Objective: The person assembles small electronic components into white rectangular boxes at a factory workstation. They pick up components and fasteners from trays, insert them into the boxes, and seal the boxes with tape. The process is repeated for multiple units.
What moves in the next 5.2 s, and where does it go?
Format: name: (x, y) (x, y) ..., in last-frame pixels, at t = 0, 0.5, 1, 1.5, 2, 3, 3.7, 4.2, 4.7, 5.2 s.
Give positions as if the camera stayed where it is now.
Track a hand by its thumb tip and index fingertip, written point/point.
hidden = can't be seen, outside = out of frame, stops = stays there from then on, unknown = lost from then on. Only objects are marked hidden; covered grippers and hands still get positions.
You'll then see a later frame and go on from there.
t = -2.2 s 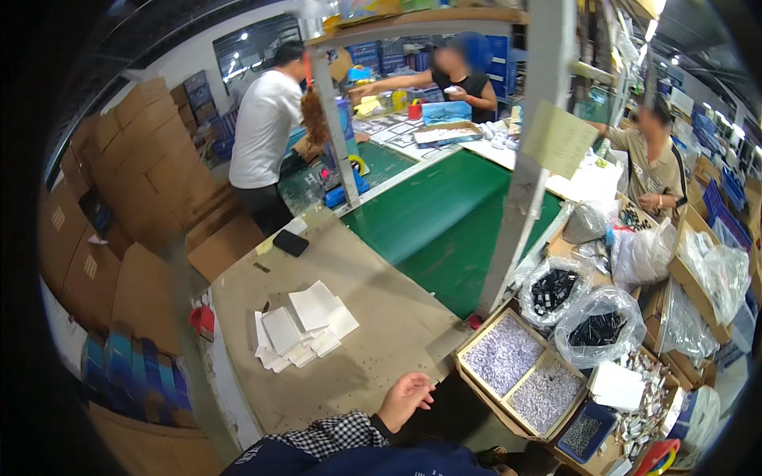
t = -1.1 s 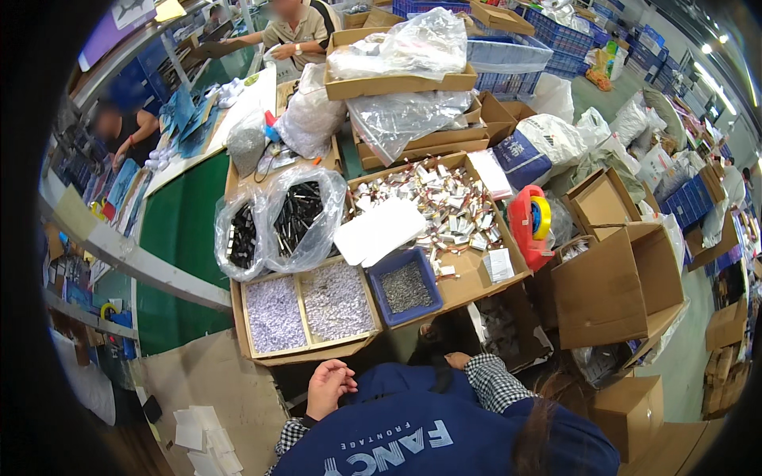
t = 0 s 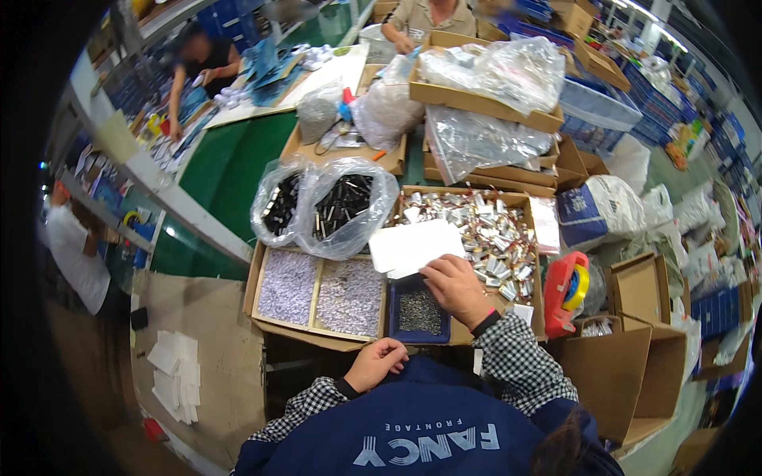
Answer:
small white cardboard box: (416, 244) (411, 243) (405, 250) (397, 296) (389, 316) (374, 341) (384, 342) (381, 352) (380, 323) (383, 335)
left hand: (402, 350)/(404, 352) (371, 344)/(376, 344) (376, 346)/(380, 347) (417, 351)/(363, 271) (390, 345)/(357, 289) (381, 374)/(358, 317) (396, 373)/(366, 317) (397, 368)/(359, 310) (391, 346)/(357, 292) (388, 352)/(362, 296)
right hand: (430, 284)/(426, 270) (415, 272)/(409, 256) (420, 276)/(401, 239) (409, 336)/(397, 251) (404, 318)/(393, 291) (393, 337)/(374, 310) (392, 337)/(382, 310) (395, 346)/(377, 328) (386, 304)/(386, 299) (387, 315)/(377, 292)

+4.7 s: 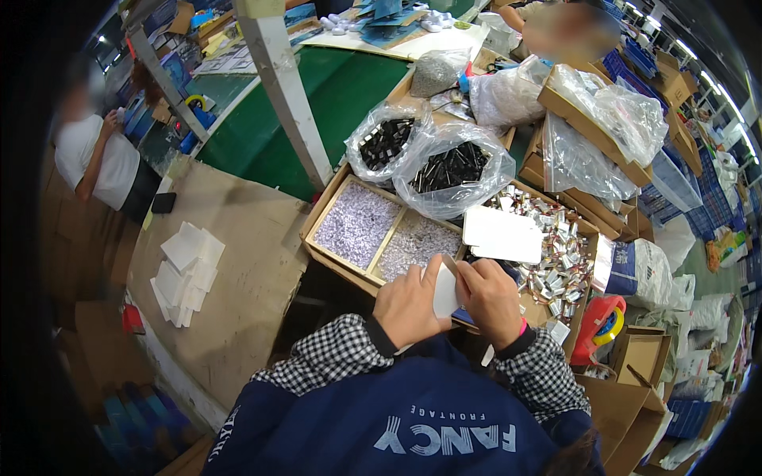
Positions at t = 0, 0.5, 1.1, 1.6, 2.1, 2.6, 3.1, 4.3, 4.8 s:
small white cardboard box: (445, 293) (454, 305) (452, 309) (452, 310) (454, 316) (457, 307) (452, 318) (458, 327) (457, 312)
left hand: (443, 318)/(435, 254) (448, 323)/(454, 261) (449, 327)/(455, 268) (448, 331)/(461, 270) (453, 340)/(464, 278) (462, 328)/(458, 267) (457, 339)/(458, 285) (460, 344)/(465, 297) (464, 334)/(461, 281)
right hand: (461, 276)/(464, 271) (471, 287)/(463, 262) (463, 291)/(454, 273) (465, 290)/(459, 279) (475, 308)/(466, 298) (466, 310)/(471, 287) (476, 316)/(467, 298) (487, 335)/(480, 319) (466, 330)/(475, 305)

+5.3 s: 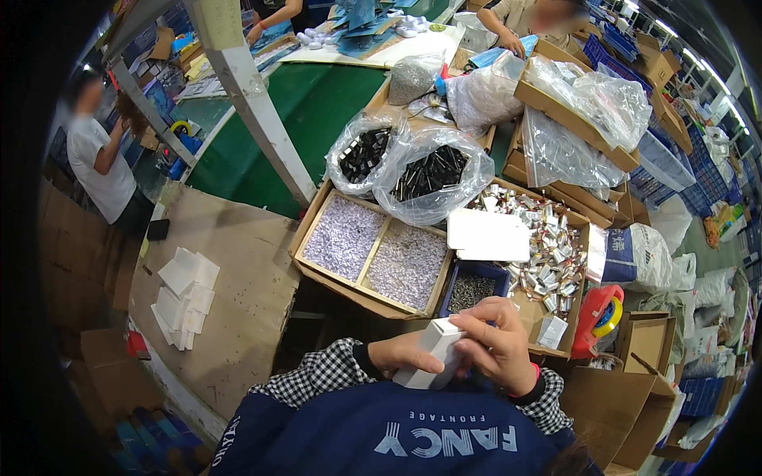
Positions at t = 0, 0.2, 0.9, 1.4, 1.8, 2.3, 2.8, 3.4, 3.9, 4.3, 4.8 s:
small white cardboard box: (433, 352) (430, 352) (435, 353) (446, 351) (467, 336) (485, 345) (499, 342) (495, 346) (493, 344) (492, 345) (486, 345)
left hand: (439, 366)/(471, 349) (443, 370)/(471, 341) (447, 386)/(479, 327) (429, 393)/(469, 328) (458, 339)/(466, 312) (478, 337)/(484, 317) (494, 332)/(500, 314) (490, 335)/(497, 317) (489, 332)/(494, 316) stops
right hand: (461, 337)/(458, 315) (451, 341)/(452, 317) (445, 356)/(445, 340) (470, 351)/(467, 323) (482, 336)/(485, 315) (553, 340)/(551, 333) (590, 349)/(585, 350) (589, 360)/(583, 358) (583, 363)/(577, 362) (583, 364)/(577, 364) (575, 357)/(570, 356)

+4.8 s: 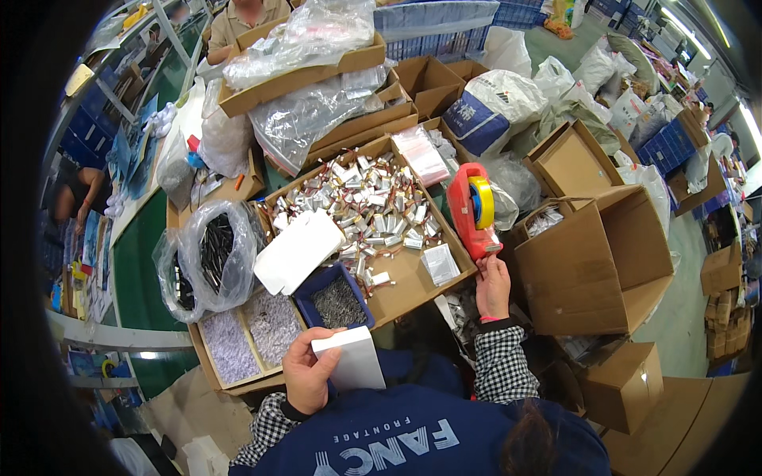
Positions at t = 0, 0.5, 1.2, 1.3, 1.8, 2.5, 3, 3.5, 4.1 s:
small white cardboard box: (351, 358) (364, 365) (322, 349) (316, 351) (292, 369) (284, 363) (287, 359) (296, 354) (308, 348)
piece of clear tape: (489, 255) (489, 253) (363, 344) (329, 355) (301, 373) hidden hidden hidden hidden
left hand: (337, 353)/(330, 334) (357, 361)/(349, 338) (328, 360)/(309, 339) (326, 364)/(303, 345) (307, 380)/(273, 370) (302, 379)/(278, 370) (302, 373)/(279, 373) (308, 372)/(282, 366) (317, 371)/(290, 359)
right hand: (493, 256)/(488, 259) (493, 253)/(488, 255) (372, 327)/(375, 336) (341, 347)/(346, 354) (301, 371)/(307, 373) (291, 370)/(298, 370) (293, 366)/(300, 366) (302, 362)/(305, 363) (310, 356)/(334, 340)

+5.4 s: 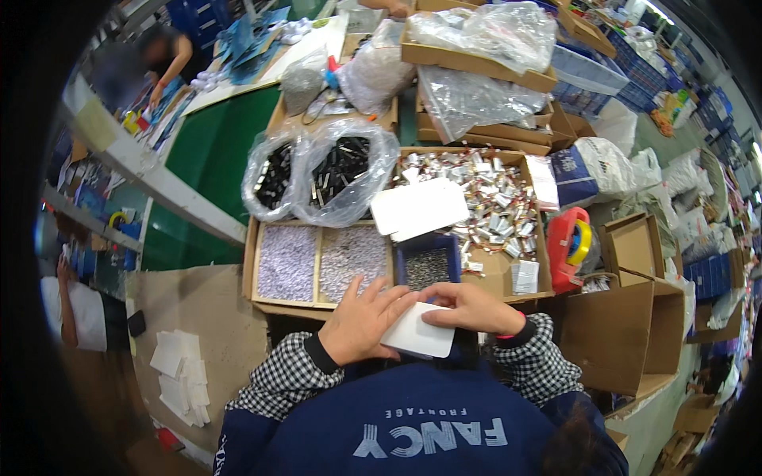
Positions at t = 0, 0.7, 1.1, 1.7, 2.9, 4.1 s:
small white cardboard box: (419, 330) (434, 303) (431, 297) (449, 310) (389, 323) (304, 364)
small clear plastic packet: (525, 276) (525, 276) (524, 278) (539, 278) (390, 326) (299, 369)
left hand: (397, 356)/(413, 293) (442, 346)/(444, 289) (441, 335)/(440, 283) (444, 357)/(461, 294) (391, 366)/(408, 311) (318, 396)/(318, 347)
right hand: (427, 317)/(420, 305) (521, 273)/(516, 263) (529, 278)/(528, 270) (555, 273)/(563, 273) (476, 270)/(477, 260) (365, 162)/(369, 159)

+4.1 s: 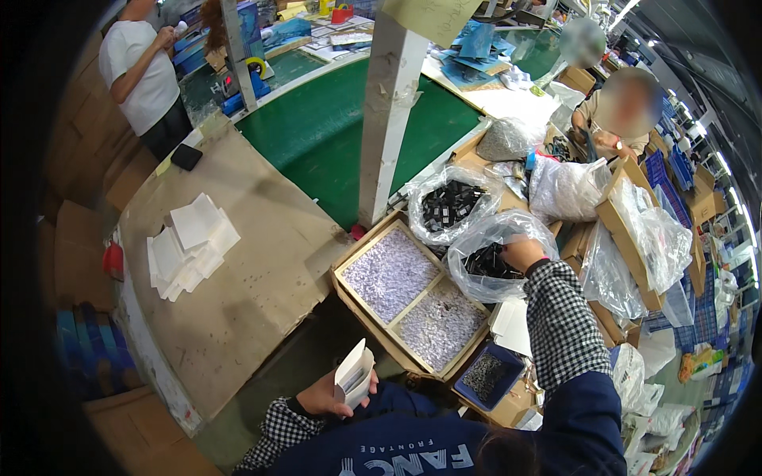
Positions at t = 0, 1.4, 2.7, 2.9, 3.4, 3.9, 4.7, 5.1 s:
small white cardboard box: (354, 376) (311, 359) (400, 390) (403, 394) (346, 381) (344, 390) (343, 377) (354, 371)
left hand: (351, 414)/(373, 369) (310, 388)/(328, 346) (389, 436)/(421, 355) (388, 437)/(419, 365) (339, 428)/(364, 362) (341, 433)/(354, 365) (338, 421)/(351, 349) (349, 416)/(365, 347)
right hand: (507, 251)/(509, 251) (463, 186)/(471, 185) (428, 423)/(415, 396) (456, 387)/(456, 372) (432, 338)/(436, 334) (434, 321)/(434, 314) (414, 282)/(414, 282) (427, 265)/(425, 263)

